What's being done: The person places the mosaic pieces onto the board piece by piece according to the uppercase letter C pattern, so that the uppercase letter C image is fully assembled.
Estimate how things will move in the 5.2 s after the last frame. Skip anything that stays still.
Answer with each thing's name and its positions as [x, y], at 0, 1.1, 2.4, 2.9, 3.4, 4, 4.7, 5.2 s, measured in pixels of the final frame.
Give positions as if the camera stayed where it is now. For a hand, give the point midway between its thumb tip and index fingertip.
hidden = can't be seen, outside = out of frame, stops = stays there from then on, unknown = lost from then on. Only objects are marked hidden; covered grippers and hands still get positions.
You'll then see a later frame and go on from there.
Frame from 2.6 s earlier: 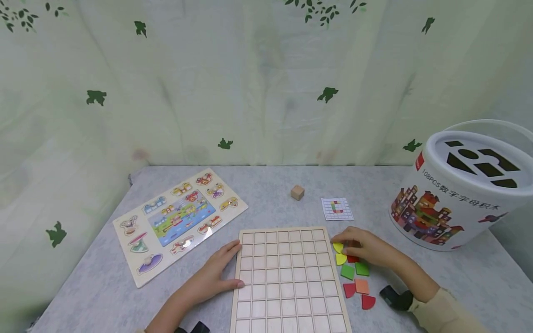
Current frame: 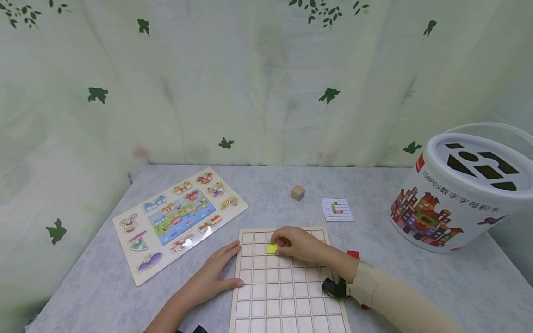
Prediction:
red square tile: [353, 254] hidden [347, 245] [318, 229] [289, 233] [285, 247] stops
right hand: [265, 249] [325, 241] [337, 245] [311, 231] [281, 234] [278, 247] [279, 246] [313, 246]

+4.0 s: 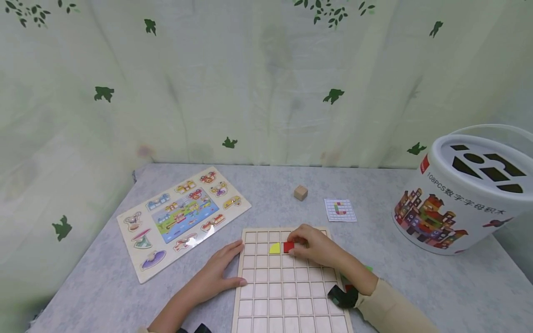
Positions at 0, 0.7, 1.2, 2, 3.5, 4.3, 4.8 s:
yellow quarter-circle tile: [342, 262] [342, 262] [342, 262] [342, 255] [297, 241] [298, 248] [299, 248]
right hand: [281, 247] [282, 246] [316, 246] [328, 255] [288, 241] [290, 246] [301, 239]

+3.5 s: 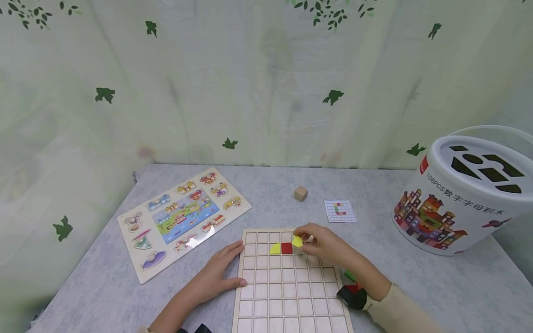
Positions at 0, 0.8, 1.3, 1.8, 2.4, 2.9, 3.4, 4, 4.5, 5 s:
green square tile: [367, 272] [367, 272] [367, 272] [367, 272] [366, 266] [358, 255] [311, 238] [280, 256] [279, 261] [275, 261]
right hand: [288, 241] [290, 247] [301, 239] [343, 254] [354, 268] [346, 255] [303, 240] [272, 256] [272, 261] [268, 261]

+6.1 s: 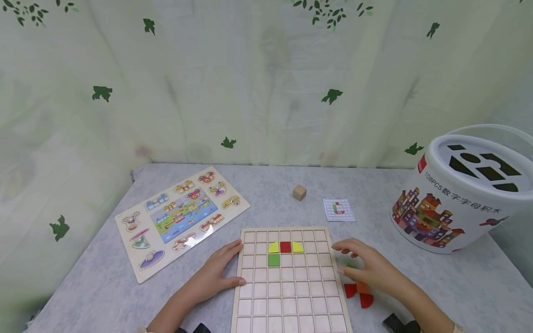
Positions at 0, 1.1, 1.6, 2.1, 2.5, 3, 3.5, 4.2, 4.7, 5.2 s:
green square tile: hidden [349, 267] [332, 252] [290, 248] [279, 272] [278, 273] [273, 274] stops
right hand: [325, 257] [339, 268] [323, 253] [282, 249] [272, 270] [271, 274] [267, 275] [304, 260] [335, 282] [338, 282]

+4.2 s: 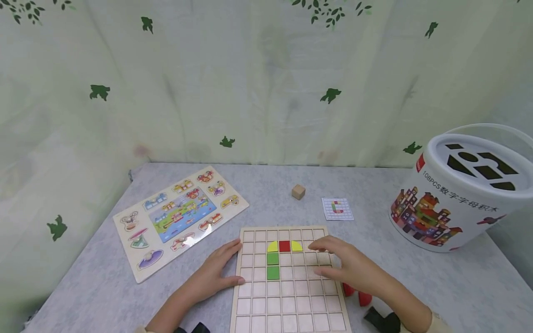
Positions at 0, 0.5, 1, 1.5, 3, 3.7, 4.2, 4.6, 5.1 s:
red quarter-circle tile: [348, 290] [348, 290] [349, 280] [348, 279] [277, 288] stops
right hand: [303, 259] [333, 281] [337, 281] [339, 279] [270, 290] [266, 289] [273, 285] [321, 277] [355, 288]

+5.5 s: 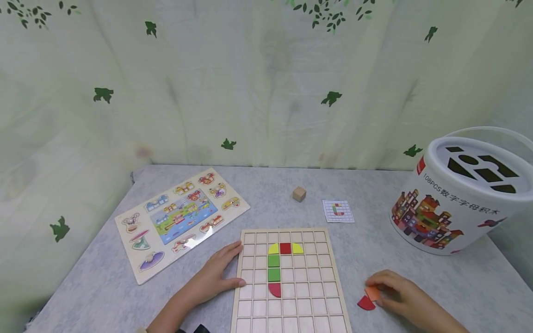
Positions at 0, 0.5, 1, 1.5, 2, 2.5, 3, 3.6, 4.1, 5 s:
orange square tile: [373, 292] [369, 284] [321, 280] [294, 288] [289, 289] stops
red quarter-circle tile: [366, 303] [366, 303] [366, 303] [366, 303] [366, 303] [366, 303] [366, 303] [366, 303] [362, 294] [308, 289]
right hand: [360, 292] [356, 284] [310, 281] [284, 288] [280, 290] [280, 288] [323, 283] [353, 308] [348, 297] [299, 287]

